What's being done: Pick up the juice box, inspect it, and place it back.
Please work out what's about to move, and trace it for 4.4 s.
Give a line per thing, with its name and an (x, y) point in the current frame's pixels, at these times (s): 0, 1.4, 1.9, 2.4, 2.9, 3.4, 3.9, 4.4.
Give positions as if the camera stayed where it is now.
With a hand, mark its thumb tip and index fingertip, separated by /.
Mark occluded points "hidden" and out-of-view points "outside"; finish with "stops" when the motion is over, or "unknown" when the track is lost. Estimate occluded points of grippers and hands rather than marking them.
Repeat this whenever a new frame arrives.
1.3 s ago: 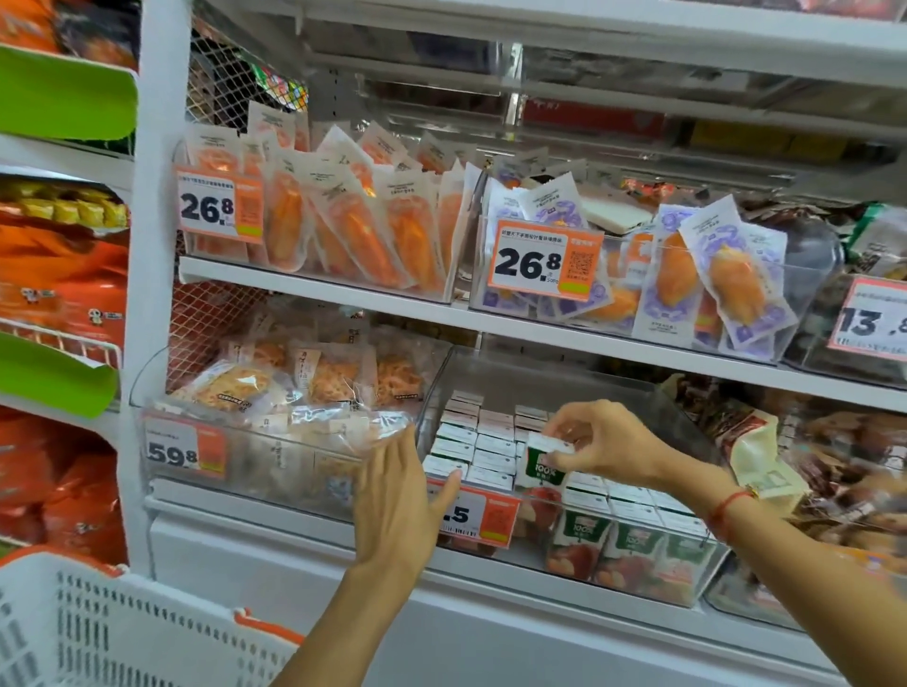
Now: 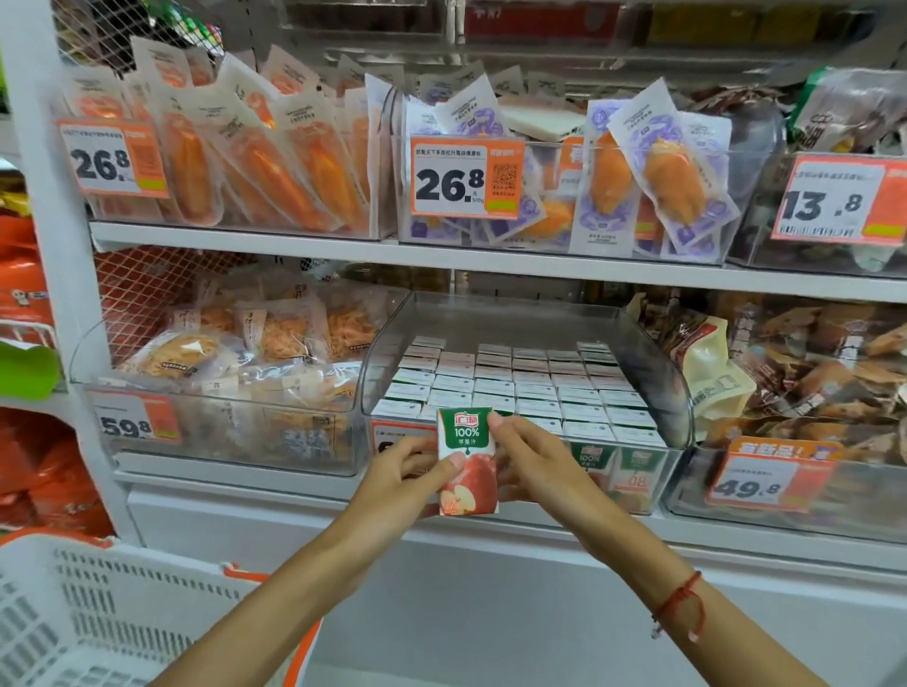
green and white apple juice box: (466, 462) (469, 459) (474, 446) (465, 430) (477, 446) (459, 420) (464, 439) (467, 444)
left hand: (459, 449)/(455, 433) (468, 449)/(457, 418) (481, 469)/(464, 425) (464, 448)/(451, 406) (465, 473)/(455, 421) (452, 436)/(426, 356) (446, 412)/(466, 412) (457, 431)/(454, 419)
right hand: (487, 413)/(468, 438) (472, 438)/(457, 436) (485, 419)/(485, 432) (482, 426)/(470, 418) (485, 470)/(481, 419) (477, 452)/(480, 353) (480, 438)/(468, 418) (480, 419)/(463, 442)

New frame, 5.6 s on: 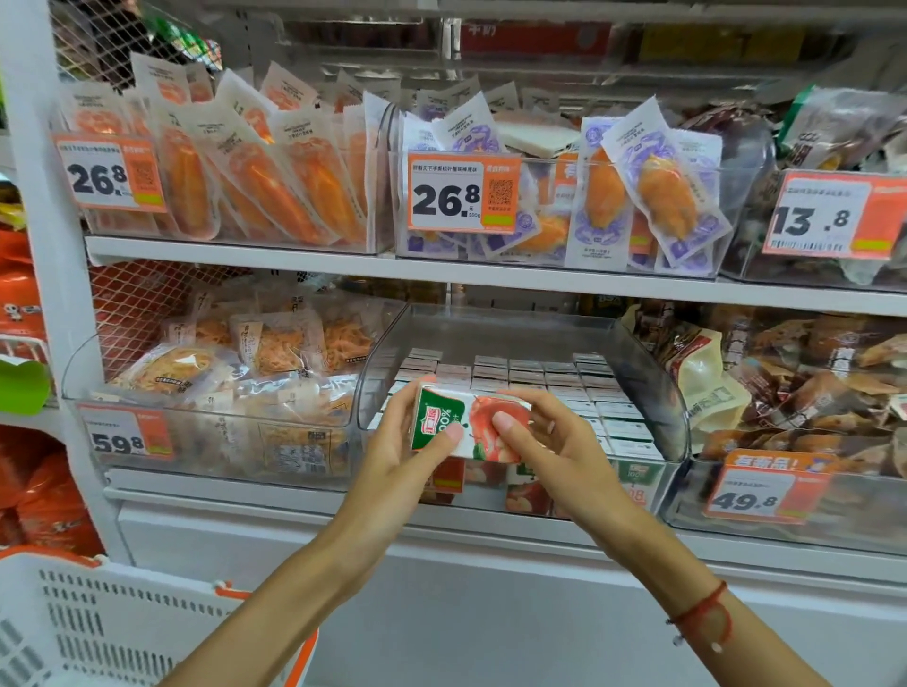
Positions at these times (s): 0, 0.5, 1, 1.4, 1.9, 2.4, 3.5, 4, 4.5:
green and white apple juice box: (472, 424) (489, 376) (487, 447) (486, 470) (486, 467) (486, 467) hidden hidden hidden
green and white apple juice box: hidden (540, 405) (540, 405) (540, 405) (540, 405) (531, 401) hidden (449, 490) (426, 522)
left hand: (459, 429)/(440, 370) (486, 382)/(496, 327) (495, 433)/(503, 403) (494, 430)/(489, 437) (494, 421)/(494, 405) (498, 424)/(494, 406) (465, 395)/(462, 404) (456, 445)/(457, 442) (448, 453)/(447, 444)
right hand: (501, 419)/(489, 395) (534, 448)/(531, 423) (532, 447)/(528, 423) (531, 445)/(528, 424) (531, 445)/(527, 424) (528, 446)/(526, 424) (490, 404)/(460, 438) (487, 420)/(463, 445) (482, 434)/(477, 449)

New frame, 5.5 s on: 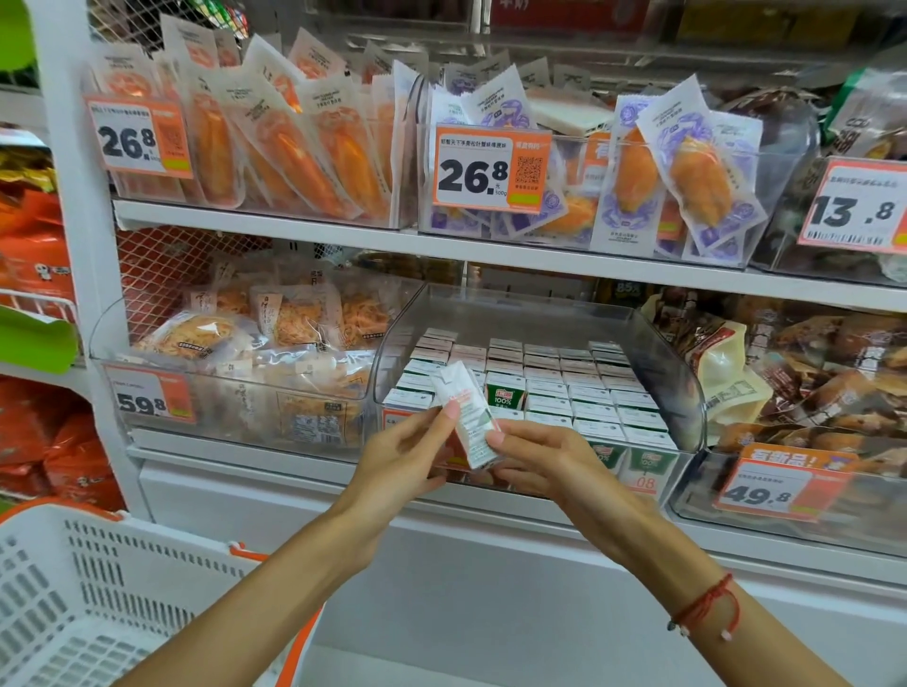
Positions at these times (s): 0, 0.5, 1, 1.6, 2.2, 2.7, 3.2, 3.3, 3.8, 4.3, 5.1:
green and white apple juice box: (466, 414) (468, 424) (496, 424) (488, 408) (493, 440) (491, 443) (487, 410) (492, 397) (453, 417) (486, 409) (505, 376)
left hand: (454, 403)/(463, 400) (458, 412)/(459, 408) (484, 443)/(485, 382) (480, 430)/(474, 378) (467, 413)/(469, 429) (471, 420)/(463, 425) (477, 422)/(453, 373) (471, 409)/(462, 374) (457, 399)/(473, 411) (473, 413)/(473, 377) (490, 394)/(505, 334)
right hand: (482, 436)/(470, 429) (486, 420)/(487, 417) (507, 430)/(500, 394) (509, 435)/(518, 355) (508, 412)/(487, 433) (505, 409)/(480, 435) (503, 428)/(491, 419) (496, 431)/(510, 398) (463, 451)/(465, 394) (492, 441)/(502, 394) (531, 410)/(535, 368)

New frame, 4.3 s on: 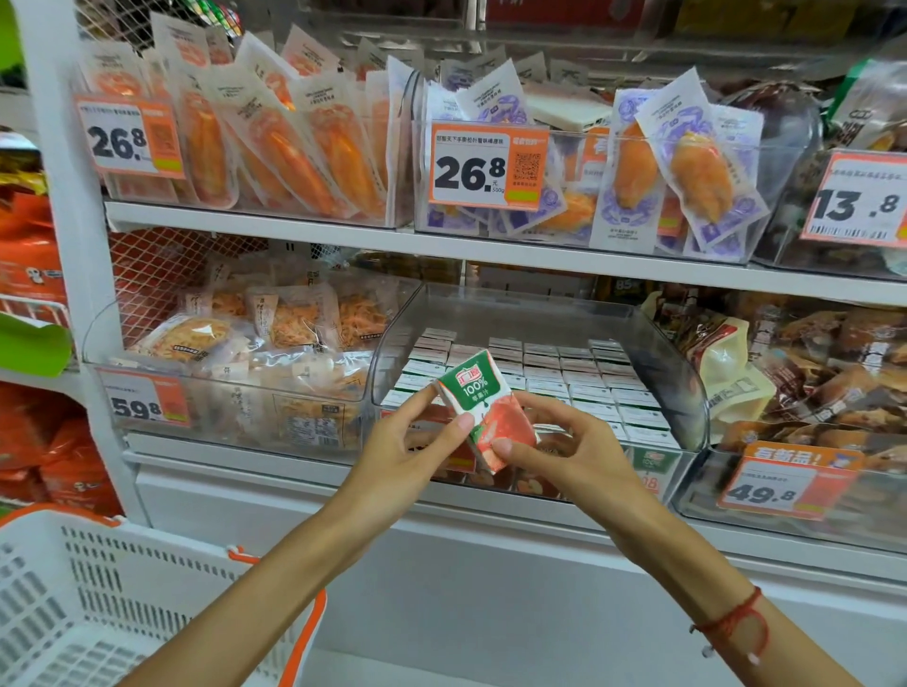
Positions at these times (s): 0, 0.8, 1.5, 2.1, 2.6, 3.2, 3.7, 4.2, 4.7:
green and white apple juice box: (486, 411) (506, 376) (509, 390) (506, 399) stops
green and white apple juice box: (507, 385) (507, 385) (507, 385) (507, 385) (504, 385) (513, 339) (477, 429) (463, 448) (476, 451)
left hand: (473, 415)/(472, 378) (490, 395)/(504, 334) (509, 396)/(521, 368) (505, 379)/(514, 371) (507, 389)/(502, 373) (505, 312)/(501, 293) (447, 366)/(437, 359) (456, 429)/(439, 411) (512, 486)/(472, 439)
right hand: (492, 443)/(502, 394) (532, 410)/(535, 367) (558, 419)/(560, 404) (557, 419)/(559, 405) (556, 418)/(558, 403) (556, 419)/(558, 403) (519, 403)/(484, 421) (477, 438)/(464, 436) (494, 437)/(498, 450)

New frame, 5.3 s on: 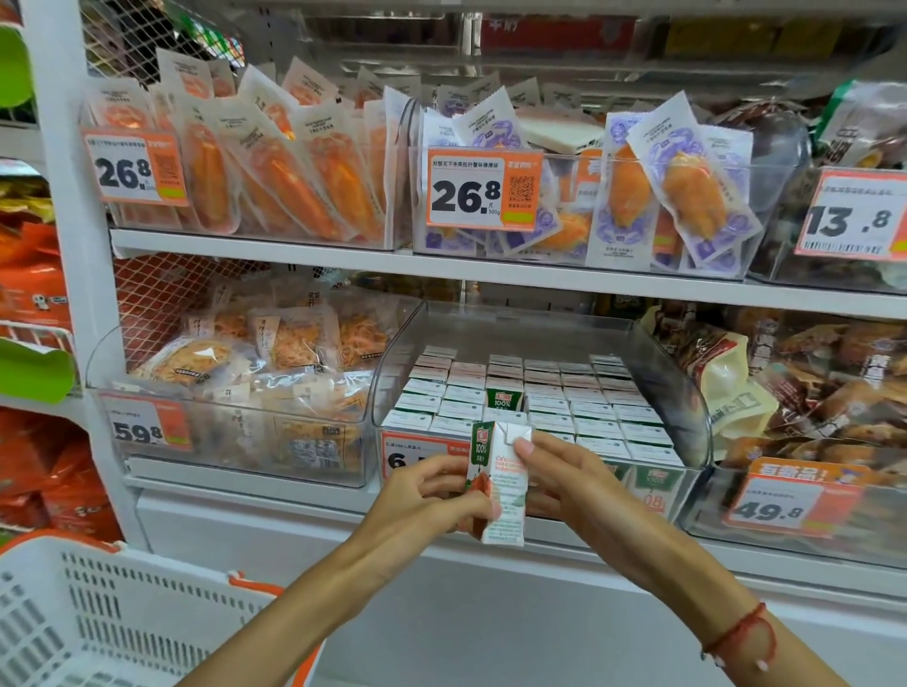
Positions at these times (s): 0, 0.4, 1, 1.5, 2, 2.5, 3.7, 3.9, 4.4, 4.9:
green and white apple juice box: (499, 482) (495, 467) (487, 464) (487, 475) (505, 473) (506, 448) (471, 432) (477, 448) (505, 470) (503, 441)
left hand: (498, 512)/(498, 475) (524, 493)/(499, 446) (480, 478)/(477, 436) (506, 480)/(499, 453) (520, 486)/(514, 428) (522, 474)/(499, 417) (459, 428)/(452, 384) (464, 428)/(482, 421) (493, 434)/(502, 450) (508, 453)/(507, 425)
right hand: (512, 445)/(485, 440) (486, 446)/(521, 422) (497, 450)/(499, 432) (502, 445)/(495, 452) (514, 432)/(489, 421) (500, 429)/(512, 412) (486, 490)/(483, 401) (498, 464)/(490, 417) (517, 415)/(527, 458) (524, 408)/(500, 430)

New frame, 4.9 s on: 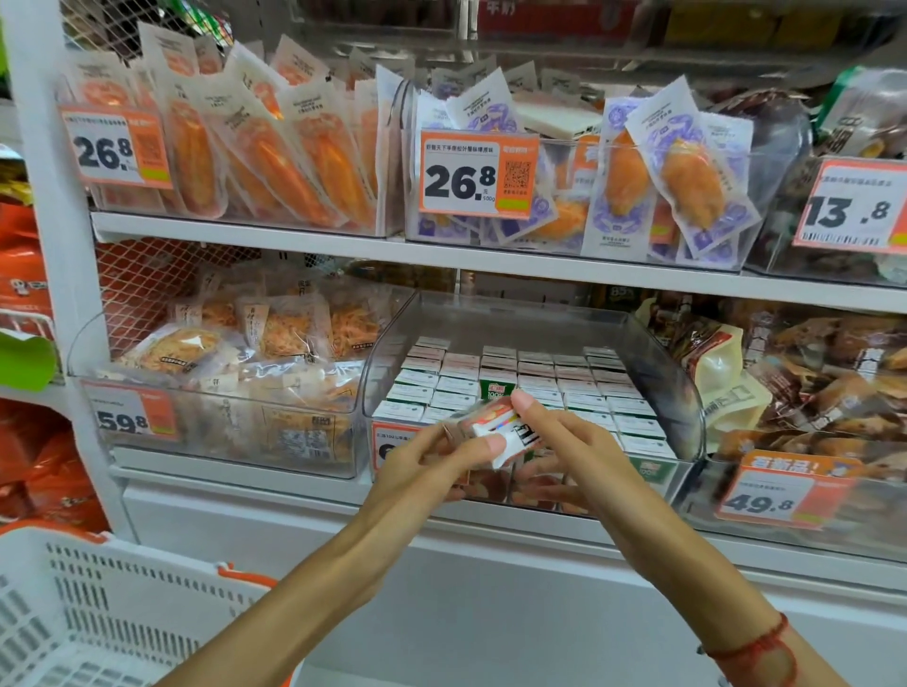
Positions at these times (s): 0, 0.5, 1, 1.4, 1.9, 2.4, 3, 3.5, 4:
green and white apple juice box: (495, 432) (512, 424) (501, 394) (494, 357) (501, 377) (499, 394) stops
green and white apple juice box: (497, 385) (497, 385) (497, 385) (497, 385) (497, 385) (497, 385) (497, 385) (500, 380) (482, 353)
left hand: (500, 444)/(500, 416) (478, 432)/(458, 397) (473, 383)/(468, 351) (495, 359)/(492, 319) (511, 384)/(515, 351) (499, 389)/(508, 384) (503, 382)/(502, 372) (500, 381)/(497, 365) (473, 317)/(471, 308)
right hand: (517, 399)/(493, 422) (532, 414)/(524, 386) (534, 395)/(534, 371) (563, 425)/(562, 418) (564, 424)/(564, 420) (564, 425)/(563, 420) (566, 424)/(561, 425) (570, 425)/(561, 428) (560, 419)/(563, 413)

